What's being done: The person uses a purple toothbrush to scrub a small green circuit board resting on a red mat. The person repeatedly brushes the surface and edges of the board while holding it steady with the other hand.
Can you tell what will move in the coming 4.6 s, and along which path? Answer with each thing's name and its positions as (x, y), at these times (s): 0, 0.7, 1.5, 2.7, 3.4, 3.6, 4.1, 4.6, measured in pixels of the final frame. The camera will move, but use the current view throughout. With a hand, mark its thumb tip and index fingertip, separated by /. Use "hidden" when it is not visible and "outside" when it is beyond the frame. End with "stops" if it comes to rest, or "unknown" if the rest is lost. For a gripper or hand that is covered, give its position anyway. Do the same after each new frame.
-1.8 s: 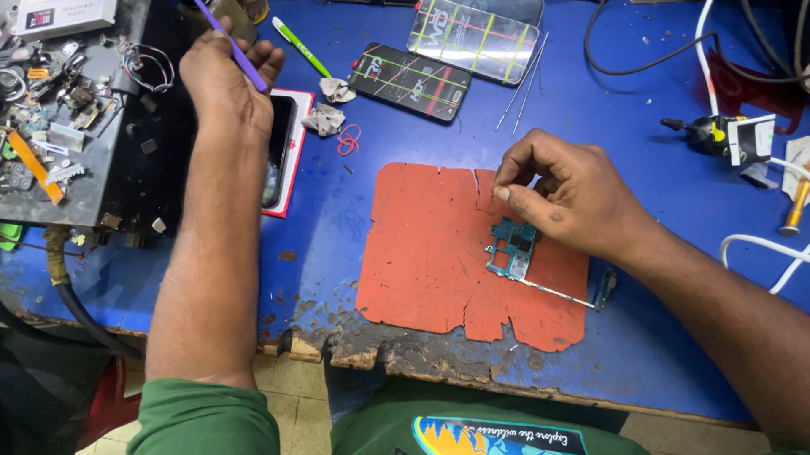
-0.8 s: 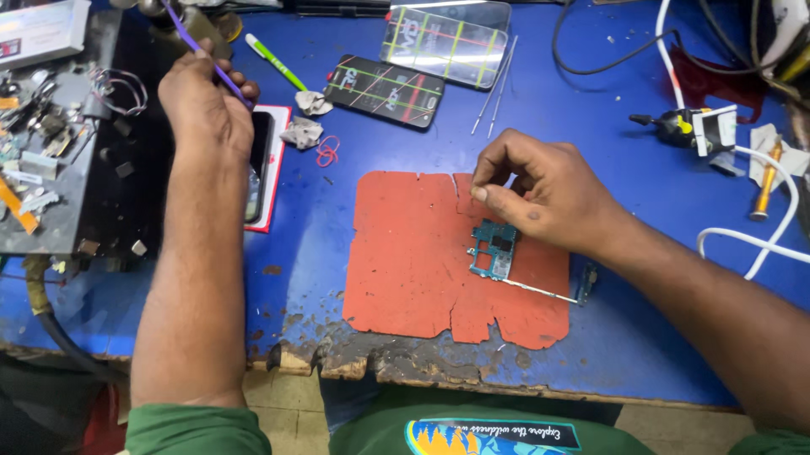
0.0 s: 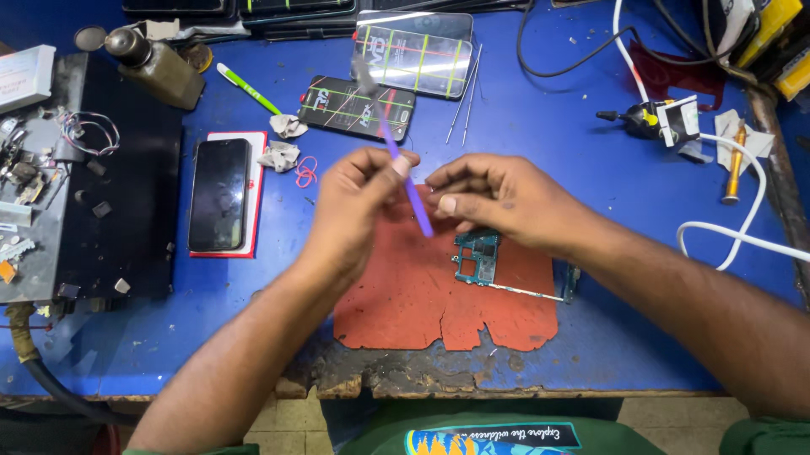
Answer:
purple toothbrush: (395, 152) (430, 168) (507, 192) (507, 223) (504, 215) (498, 226) (509, 194) (504, 195)
left hand: (403, 163)/(409, 165) (440, 196)/(444, 180) (396, 170)/(401, 159) (430, 199)/(431, 192) stops
right hand: (447, 202)/(431, 186) (451, 217)/(445, 215) (546, 192)/(525, 188) (492, 180)/(484, 165) (489, 162)/(485, 147) (490, 167)/(483, 157) (496, 148)/(489, 136) (495, 145)/(493, 130)

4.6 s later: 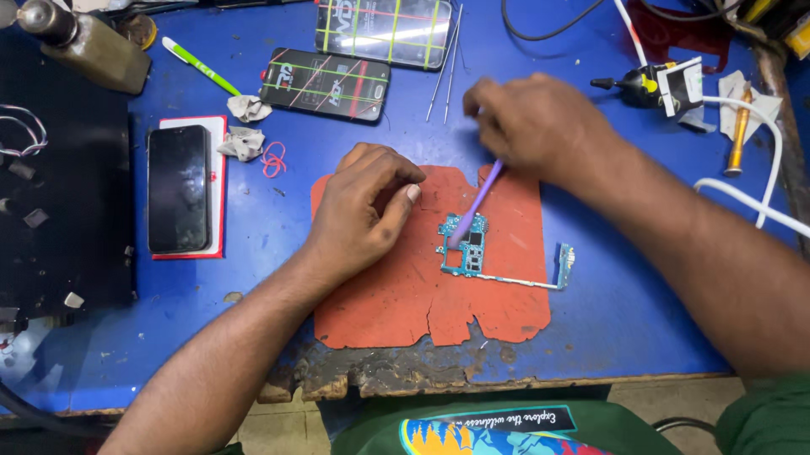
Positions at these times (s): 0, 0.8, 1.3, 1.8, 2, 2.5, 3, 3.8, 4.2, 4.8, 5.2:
purple toothbrush: (491, 179) (489, 179) (498, 177) (494, 192) (483, 216) (496, 199) (486, 221) (492, 223) (493, 214) (492, 199) (486, 210)
right hand: (479, 125)/(476, 108) (486, 129)/(483, 112) (484, 128)/(481, 112) (481, 140)/(473, 126) (477, 158)/(468, 149) (469, 142)/(463, 132) (467, 167)/(461, 152) (451, 169)/(459, 147) (457, 151)/(468, 132) (459, 140)/(475, 122) (454, 145)/(467, 128)

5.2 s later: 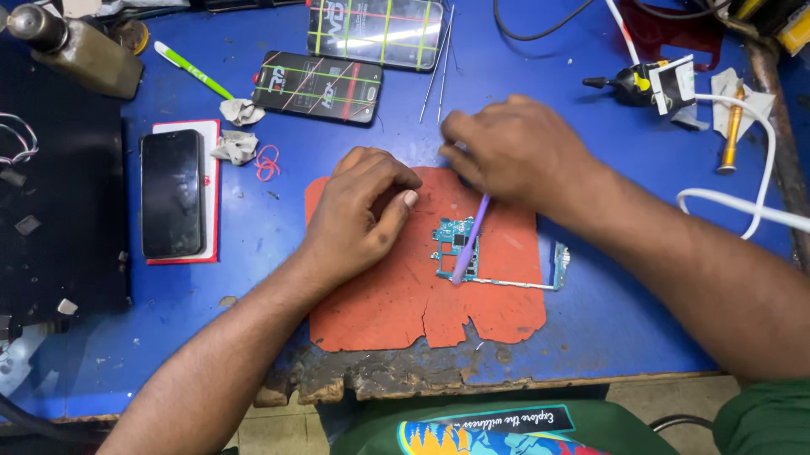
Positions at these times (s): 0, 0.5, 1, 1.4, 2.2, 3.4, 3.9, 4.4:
purple toothbrush: (482, 211) (495, 172) (494, 166) (480, 185) (501, 172) (483, 220) (489, 210) (493, 195)
right hand: (449, 146)/(462, 129) (463, 114)/(484, 101) (464, 109)/(487, 98) (460, 120)/(483, 110) (467, 122)/(488, 107) (451, 170)/(470, 153) (456, 158)/(476, 144) (454, 144)/(471, 129)

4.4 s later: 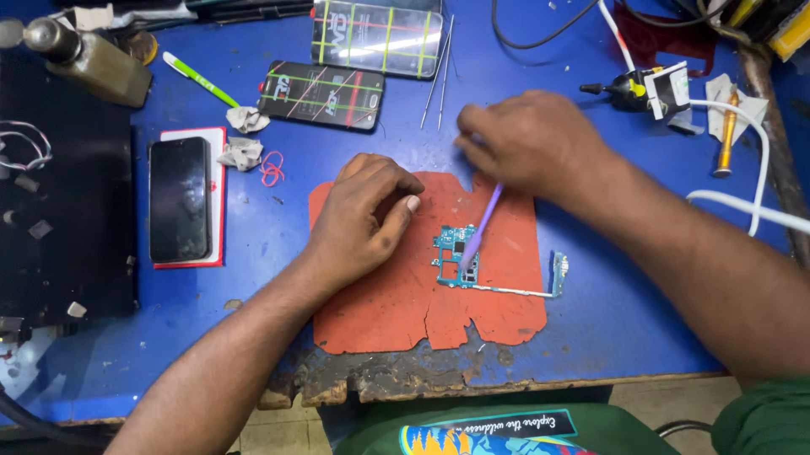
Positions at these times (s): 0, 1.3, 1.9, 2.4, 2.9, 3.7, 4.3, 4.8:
purple toothbrush: (494, 200) (494, 205) (491, 223) (494, 216) (478, 222) (476, 221) (480, 220) (484, 206)
right hand: (455, 150)/(472, 136) (452, 155)/(471, 139) (447, 164)/(460, 142) (446, 155)/(461, 140) (436, 163)/(447, 145) (440, 161)/(451, 151) (448, 153)/(461, 142) (443, 150)/(459, 136)

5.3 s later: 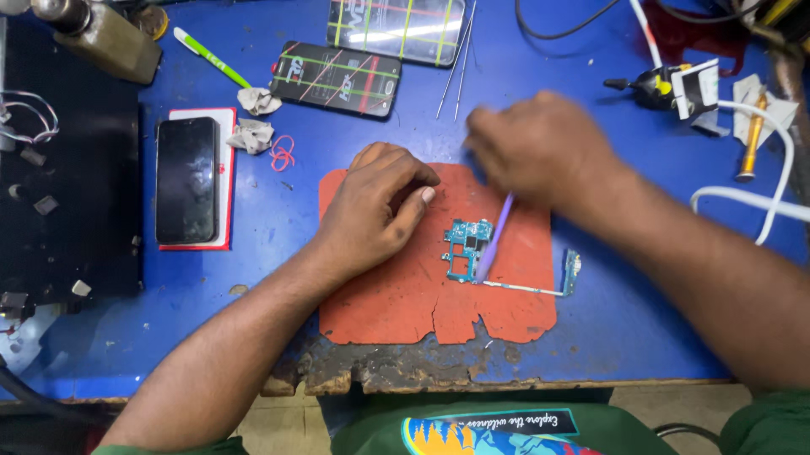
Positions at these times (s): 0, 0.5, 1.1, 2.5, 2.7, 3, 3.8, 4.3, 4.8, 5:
purple toothbrush: (504, 212) (511, 182) (505, 186) (506, 184) (498, 189) (489, 197) (501, 185) (487, 198) (503, 181) (488, 198)
right hand: (469, 139)/(487, 133) (480, 126)/(500, 111) (479, 125)/(501, 117) (476, 124)/(502, 119) (474, 126)/(500, 120) (476, 128)/(499, 121) (472, 125)/(497, 123) (473, 133)/(494, 125) (472, 121)/(496, 118) (476, 132)/(499, 124)

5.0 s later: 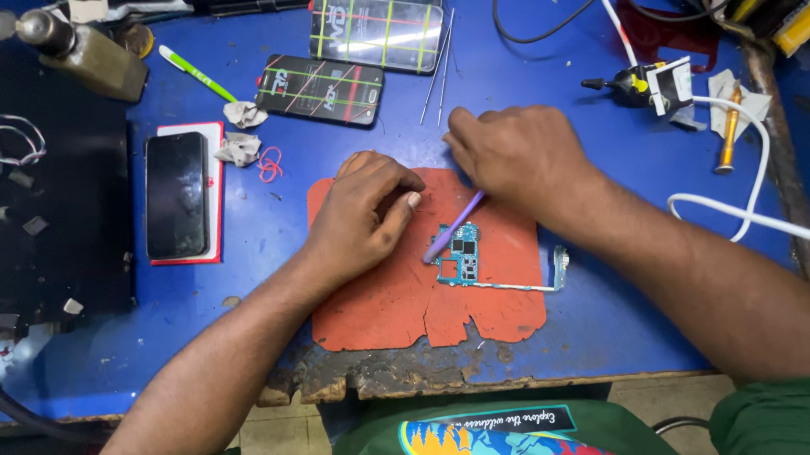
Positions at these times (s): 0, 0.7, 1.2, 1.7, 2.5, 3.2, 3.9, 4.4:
purple toothbrush: (475, 201) (483, 210) (494, 198) (481, 233) (494, 206) (494, 189) (490, 186) (485, 184)
right hand: (461, 136)/(482, 128) (457, 147)/(479, 136) (451, 147)/(471, 136) (448, 178)/(468, 165) (452, 160)/(468, 132) (458, 148)/(477, 126) (459, 134)/(475, 121) (454, 137)/(476, 125)

